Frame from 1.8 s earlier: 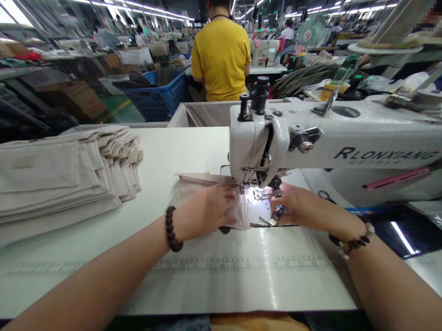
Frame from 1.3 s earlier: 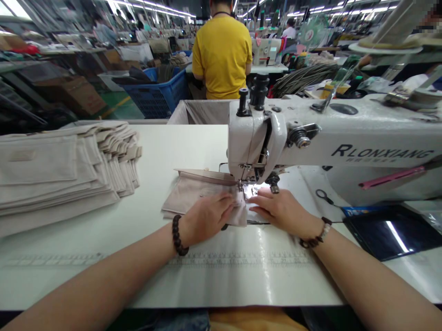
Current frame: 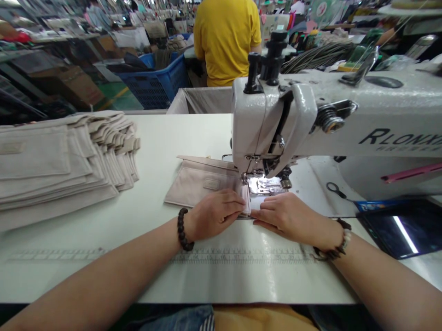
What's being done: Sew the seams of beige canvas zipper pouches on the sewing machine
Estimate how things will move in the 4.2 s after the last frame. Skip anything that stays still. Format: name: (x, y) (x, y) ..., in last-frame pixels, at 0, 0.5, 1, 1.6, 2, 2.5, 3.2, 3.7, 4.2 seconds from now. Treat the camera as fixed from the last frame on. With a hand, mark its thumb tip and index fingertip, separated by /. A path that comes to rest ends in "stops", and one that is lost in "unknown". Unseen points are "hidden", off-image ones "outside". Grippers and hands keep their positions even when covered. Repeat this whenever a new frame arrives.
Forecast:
left hand: (242, 211)/(247, 212) (240, 202)/(245, 203) (243, 211)/(247, 212) (244, 217)/(245, 216) (245, 216)/(246, 214) (243, 214)/(248, 208) (241, 210)/(249, 205) stops
right hand: (254, 222)/(253, 218) (253, 226)/(249, 215) (254, 229)/(248, 216) (257, 231)/(254, 220) (257, 232)/(257, 223) (258, 232)/(257, 223) (255, 226)/(256, 220) (256, 224)/(252, 214) (257, 222)/(251, 213)

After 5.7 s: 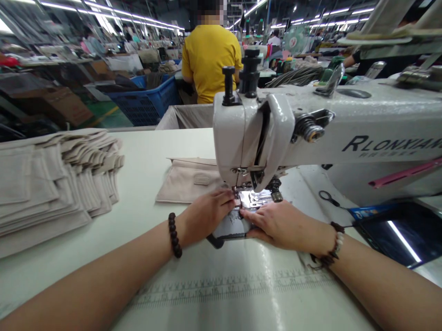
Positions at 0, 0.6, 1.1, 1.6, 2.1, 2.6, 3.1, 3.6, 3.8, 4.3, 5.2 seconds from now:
beige canvas zipper pouch: (198, 183) (197, 180) (190, 242) (189, 246) (216, 265) (210, 271) (210, 270) (211, 264) (211, 265) (210, 268) (208, 273)
left hand: (230, 210)/(237, 204) (227, 203)/(234, 198) (222, 222)/(230, 212) (221, 230)/(231, 211) outside/(249, 274) (221, 321)/(240, 296) outside outside outside outside outside
right hand: (247, 233)/(243, 213) (247, 232)/(243, 214) (249, 232)/(243, 215) (249, 233)/(243, 215) (261, 251)/(260, 244) outside/(247, 324) outside outside outside outside outside

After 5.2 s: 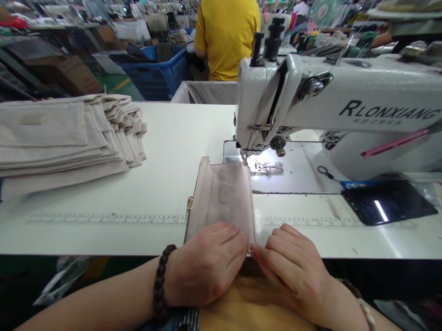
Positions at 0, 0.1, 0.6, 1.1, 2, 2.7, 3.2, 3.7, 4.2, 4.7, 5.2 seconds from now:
beige canvas zipper pouch: (221, 202) (221, 201) (222, 180) (222, 164) (222, 143) (221, 143) (211, 184) (211, 186) (211, 177) (212, 164) (212, 162)
left hand: (247, 254)/(243, 254) (247, 252)/(242, 254) (242, 221)/(239, 225) (241, 192)/(238, 195) (238, 168)/(240, 166) (236, 164)/(238, 162) (242, 205)/(250, 195) (243, 200)/(252, 195) (244, 190)/(246, 190) (244, 176)/(246, 176) (240, 171)/(246, 170)
right hand: (262, 258)/(258, 264) (261, 253)/(261, 267) (253, 217)/(253, 228) (250, 195)/(250, 198) (250, 181)/(245, 177) (249, 181)/(245, 177) (251, 213)/(251, 188) (258, 203)/(258, 206) (254, 195)/(255, 199) (250, 176)/(253, 182) (258, 177)/(263, 183)

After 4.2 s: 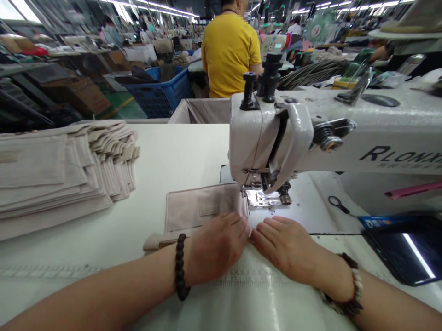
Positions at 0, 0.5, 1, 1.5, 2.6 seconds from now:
beige canvas zipper pouch: (205, 217) (206, 197) (206, 194) (207, 192) (209, 184)
left hand: (244, 236)/(247, 233) (244, 214)/(246, 213) (240, 207)/(246, 204) (237, 216)/(243, 212) (235, 205)/(243, 201)
right hand: (256, 242)/(258, 246) (251, 214)/(255, 221) (261, 217)/(267, 224) (253, 229)/(250, 217) (252, 214)/(250, 204)

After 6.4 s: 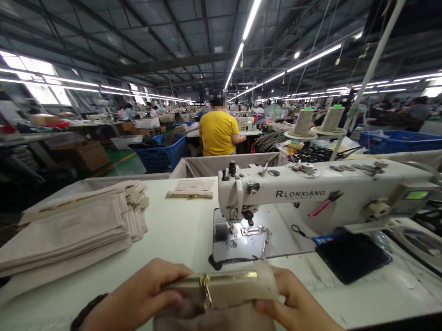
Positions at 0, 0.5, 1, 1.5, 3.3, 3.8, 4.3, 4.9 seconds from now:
beige canvas zipper pouch: (211, 305) (220, 299) (217, 295) (212, 298) (200, 275) (201, 274) (197, 268) (202, 280)
left hand: (184, 300)/(190, 297) (236, 262)/(236, 258) (237, 244)/(230, 256) (235, 253)/(230, 260) (228, 247)/(222, 252) (230, 247)/(227, 250) (223, 239)/(219, 243) (232, 251)/(229, 255)
right hand: (254, 301)/(246, 305) (239, 270)/(255, 293) (243, 265)/(256, 289) (241, 265)/(255, 289) unknown

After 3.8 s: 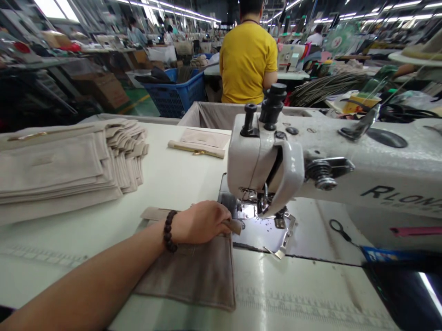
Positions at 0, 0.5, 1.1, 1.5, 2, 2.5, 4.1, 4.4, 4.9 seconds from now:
beige canvas zipper pouch: (190, 259) (185, 253) (190, 269) (189, 266) (191, 270) (192, 265) (207, 220) stops
left hand: (235, 230)/(230, 231) (226, 221)/(221, 223) (237, 237)/(231, 240) (235, 227)/(226, 230) (236, 229)/(227, 232) (238, 226)/(226, 230) (237, 194)/(237, 196) stops

